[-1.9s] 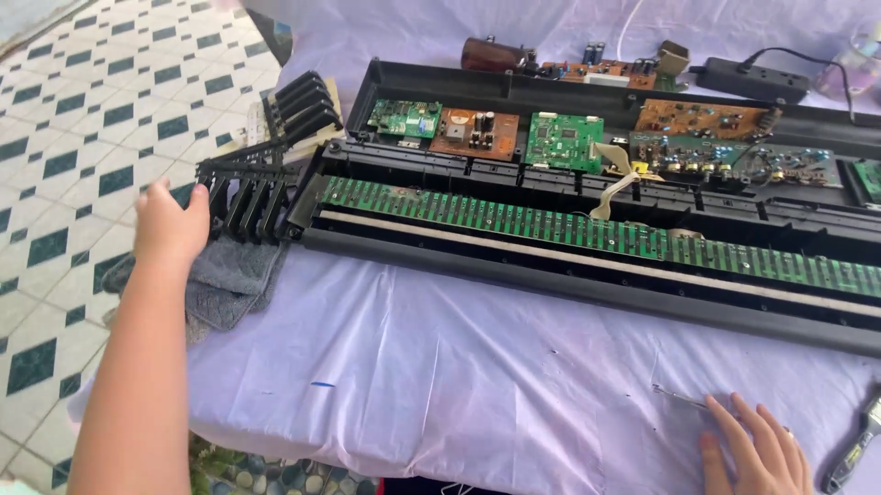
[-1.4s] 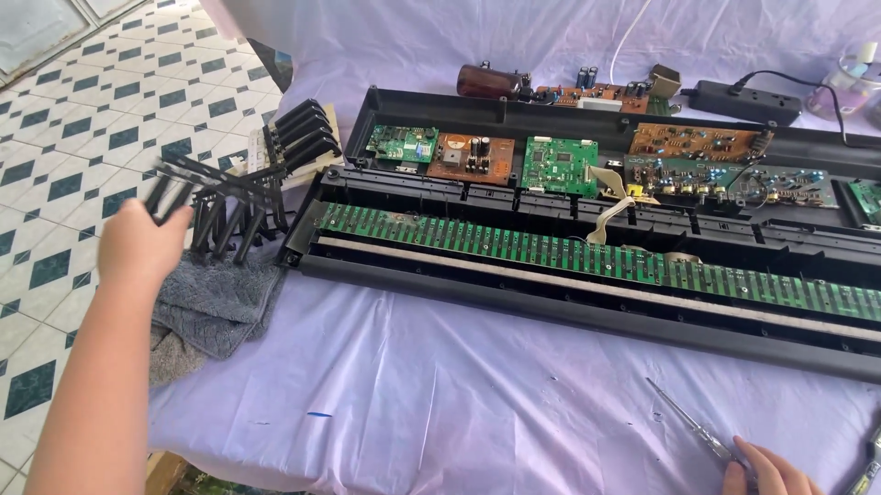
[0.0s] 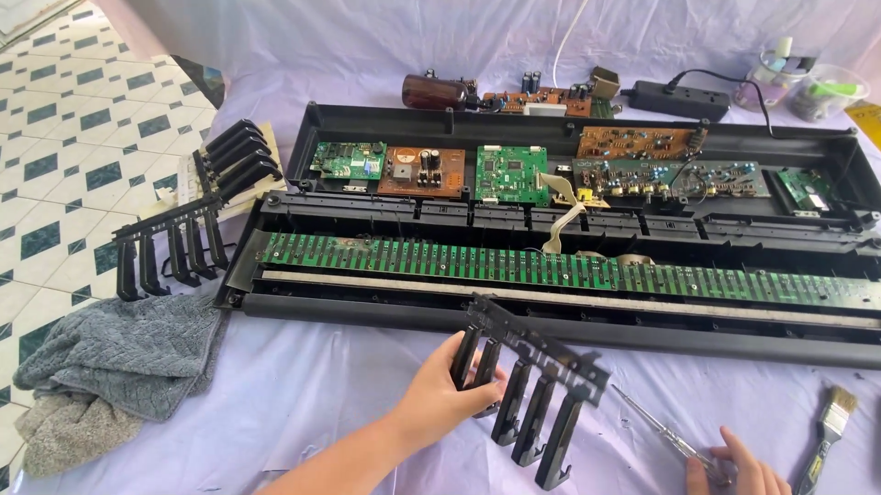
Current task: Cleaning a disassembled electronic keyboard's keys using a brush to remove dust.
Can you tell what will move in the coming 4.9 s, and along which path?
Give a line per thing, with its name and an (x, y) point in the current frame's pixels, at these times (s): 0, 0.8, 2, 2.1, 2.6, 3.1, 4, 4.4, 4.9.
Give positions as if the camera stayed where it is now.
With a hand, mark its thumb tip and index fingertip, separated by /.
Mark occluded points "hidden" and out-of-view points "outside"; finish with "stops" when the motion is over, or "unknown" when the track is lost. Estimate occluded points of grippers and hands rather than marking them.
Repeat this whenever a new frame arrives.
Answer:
black five-key plastic section: (527, 389) (511, 323) (508, 348) (510, 347) (508, 343) (511, 343) (497, 325) stops
small paintbrush with dark handle: (822, 443) (822, 443) (822, 443) (822, 443) (824, 437) (806, 413) (514, 357) (506, 367) (491, 358)
clear-handled tester screwdriver: (670, 437) (670, 437) (722, 431) (742, 429) (758, 410) stops
left hand: (501, 389)/(485, 372) (489, 363)/(483, 345) (480, 345)/(484, 341) (486, 348)/(503, 352) (496, 367)/(510, 340) (490, 382)/(510, 347) (433, 303)/(498, 319) (430, 304)/(499, 326) (431, 301)/(492, 320)
right hand: (695, 456)/(724, 429) (695, 457)/(712, 435) (732, 464)/(739, 454) (757, 463)/(771, 445) (811, 471)/(845, 468) (875, 485)/outside (579, 426)/(562, 420) (561, 415)/(547, 405) (543, 410)/(534, 413)

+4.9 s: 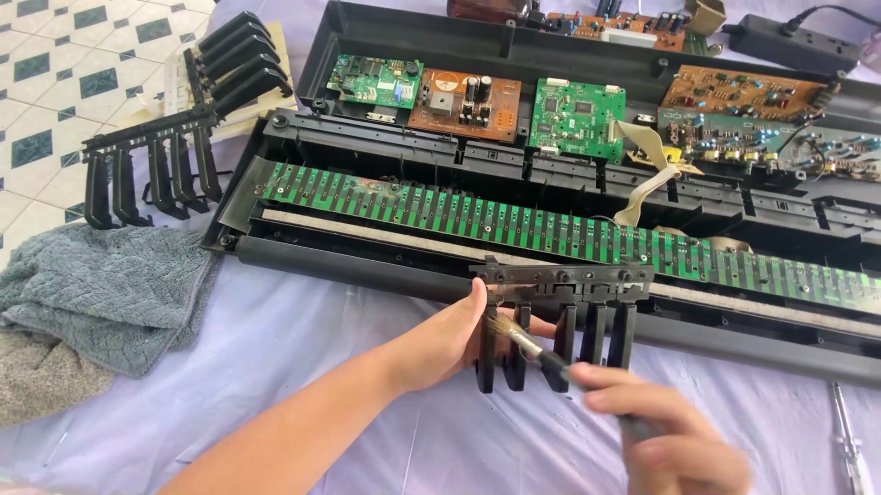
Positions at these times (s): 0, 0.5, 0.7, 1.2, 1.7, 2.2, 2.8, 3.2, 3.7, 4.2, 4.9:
black five-key plastic section: (560, 320) (560, 331) (561, 330) (558, 329) (554, 329) (556, 331) (556, 332) (553, 330) (553, 330) (554, 335) (555, 339)
small paintbrush with dark handle: (571, 374) (557, 443) (537, 450) (532, 437) (487, 433) (501, 469) (566, 451) (653, 385) (655, 418) (684, 376) (742, 399)
left hand: (483, 280)/(554, 310) (478, 272)/(554, 316) (482, 277)/(558, 315) (475, 275)/(546, 294) (445, 272)/(537, 259) (471, 278)/(540, 266) (508, 304)/(542, 269) (505, 303)/(538, 267) (505, 300)/(537, 265) (510, 307)/(549, 301) (511, 306)/(551, 304)
right hand: (647, 463)/(631, 463) (629, 494)/(604, 471) (581, 485)/(550, 487) outside/(545, 469) outside/(487, 478) outside/(504, 491) (622, 481)/(577, 459) (750, 453)/(741, 437) (741, 453)/(734, 454) (769, 427)/(771, 425) (826, 458)/(824, 448)

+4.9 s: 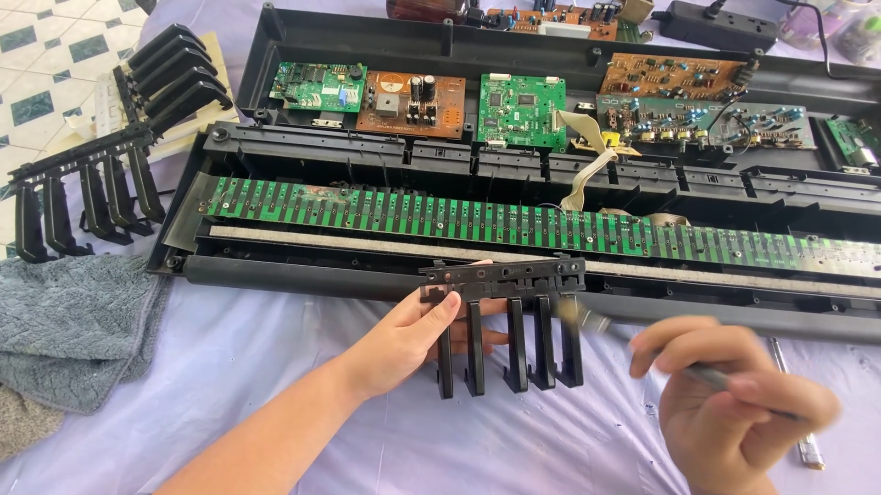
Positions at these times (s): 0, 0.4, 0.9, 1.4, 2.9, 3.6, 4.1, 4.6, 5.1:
black five-key plastic section: (507, 322) (508, 322) (509, 318) (508, 319) (514, 327) (524, 332) (517, 320) (517, 323) (518, 328)
small paintbrush with dark handle: (668, 357) (666, 346) (590, 360) (634, 357) (618, 354) (545, 405) (552, 401) (552, 413) (596, 377)
left hand: (461, 294)/(502, 288) (462, 295)/(501, 282) (463, 300)/(504, 286) (463, 298)/(507, 285) (488, 358)/(504, 283) (501, 373)/(517, 345) (492, 362)/(514, 319) (494, 364)/(513, 339) (497, 362)/(505, 288)
right hand: (738, 401)/(738, 393) (779, 414)/(741, 391) (627, 416)/(611, 406) (706, 410)/(685, 376) (686, 431)/(639, 359) (636, 451)/(576, 429) (634, 479)/(582, 444) (639, 484)/(581, 448) (694, 432)/(633, 400)

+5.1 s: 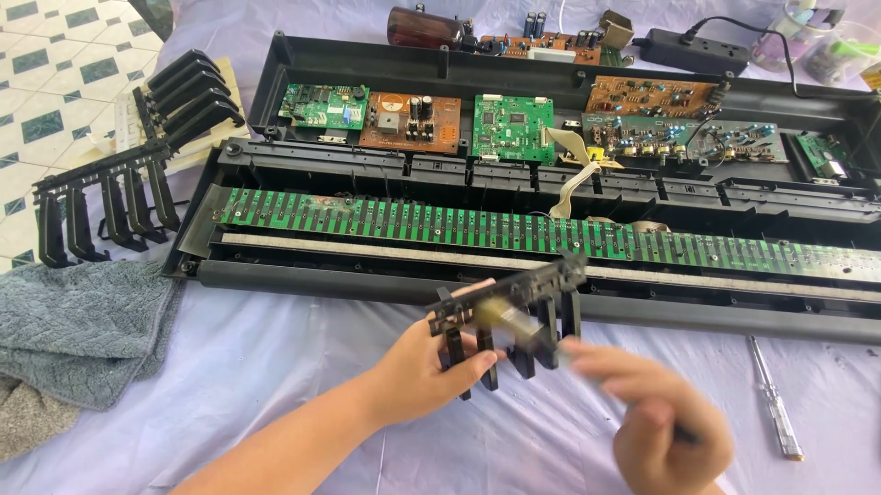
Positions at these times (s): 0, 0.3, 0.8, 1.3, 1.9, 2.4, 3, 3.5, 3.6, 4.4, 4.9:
black five-key plastic section: (509, 323) (497, 306) (509, 317) (538, 383) (549, 391) (537, 354) (517, 354) (536, 327) (529, 331) (509, 318) (509, 311)
small paintbrush with dark handle: (578, 362) (573, 345) (639, 310) (655, 365) (653, 342) (654, 360) (637, 368) (685, 357) (684, 356) (664, 387) (525, 318)
left hand: (490, 354)/(497, 286) (484, 344)/(495, 295) (490, 356)/(496, 286) (525, 419)/(547, 434) (536, 433)/(561, 465) (489, 382)/(509, 360) (463, 350)/(469, 308) (460, 327)/(454, 268) (440, 300)/(457, 259) (468, 321)/(479, 273) (431, 270)/(482, 267)
right hand: (664, 404)/(613, 381) (630, 413)/(592, 389) (656, 353)/(629, 338) (636, 332)/(617, 320) (618, 321)/(600, 343) (607, 356)/(578, 346) (582, 369)/(568, 356) (607, 378)/(585, 375) (596, 370)/(584, 373) (759, 369)/(668, 361) (530, 377)/(521, 350)

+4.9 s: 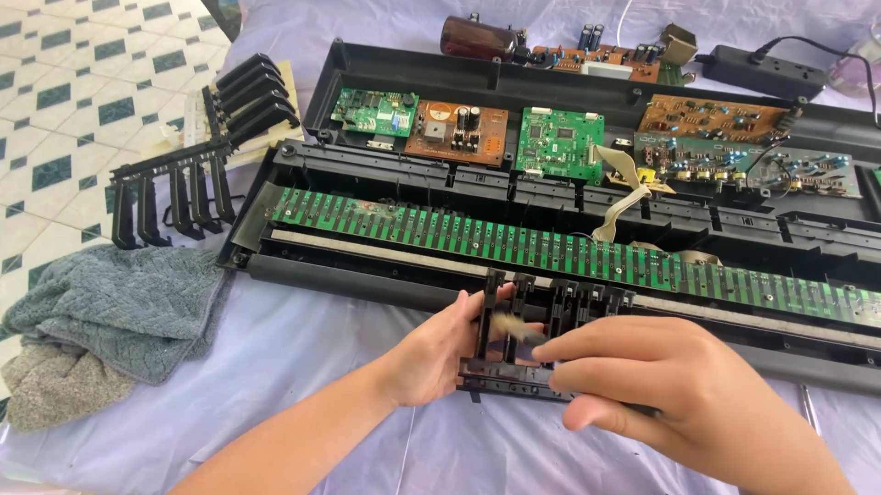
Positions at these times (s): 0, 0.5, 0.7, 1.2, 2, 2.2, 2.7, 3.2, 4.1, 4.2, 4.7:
black five-key plastic section: (544, 337) (529, 351) (529, 362) (537, 363) (547, 353) (531, 317) (524, 305) (511, 274) (518, 287) stops
small paintbrush with dark handle: (564, 355) (548, 351) (545, 369) (580, 382) (668, 396) (645, 386) (615, 374) (591, 377) (575, 362) (595, 367) (590, 351)
left hand: (468, 289)/(519, 288) (458, 276)/(520, 284) (467, 284)/(525, 292) (493, 311)/(526, 284) (469, 344)/(480, 312) (457, 327)/(464, 289) (464, 325)/(468, 294) (461, 305)/(451, 271) (465, 305)/(470, 274) stops
right hand: (566, 417)/(557, 386) (547, 382)/(542, 379) (537, 384)/(524, 381) (571, 346)/(563, 380) (714, 328)/(666, 379) (702, 341)/(649, 376) (667, 335)/(627, 372) (594, 341)/(586, 393) (593, 334)/(585, 377) (607, 323)/(598, 373) (599, 319)/(593, 367)

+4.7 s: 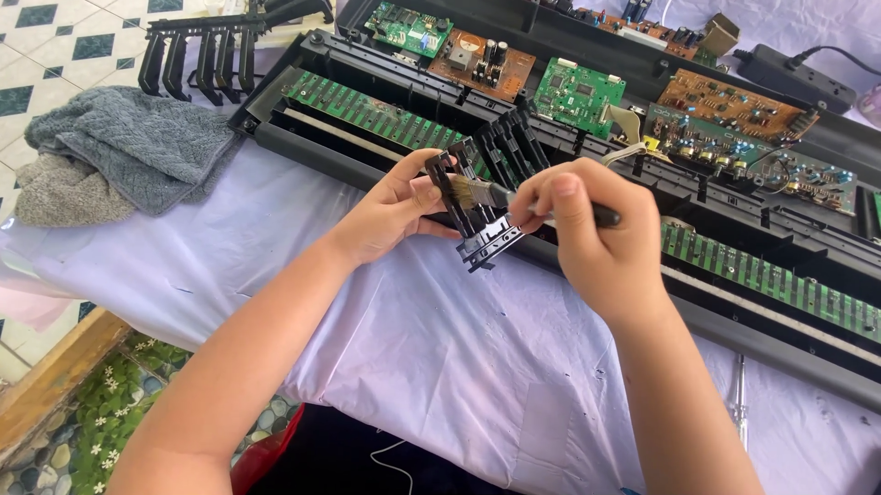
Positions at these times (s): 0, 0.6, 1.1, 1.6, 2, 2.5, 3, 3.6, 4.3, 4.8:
black five-key plastic section: (490, 187) (501, 196) (504, 197) (519, 194) (516, 198) (508, 213) stops
small paintbrush with dark handle: (530, 203) (563, 199) (550, 203) (560, 227) (631, 169) (571, 227) (556, 188) (566, 194) (530, 216) (544, 206)
left hand: (440, 190)/(453, 162) (445, 202)/(457, 177) (448, 204)/(465, 184) (454, 204)/(464, 197) (452, 201)/(465, 197) (453, 205)/(467, 202) stops
right hand: (543, 170)/(531, 223) (602, 146)/(577, 211) (580, 155)/(563, 217) (556, 182)/(552, 245) (639, 147)/(610, 183) (570, 185)/(556, 240) (568, 168)/(553, 208) (580, 163)/(552, 202) (539, 182)/(517, 228) (559, 175)/(543, 225)

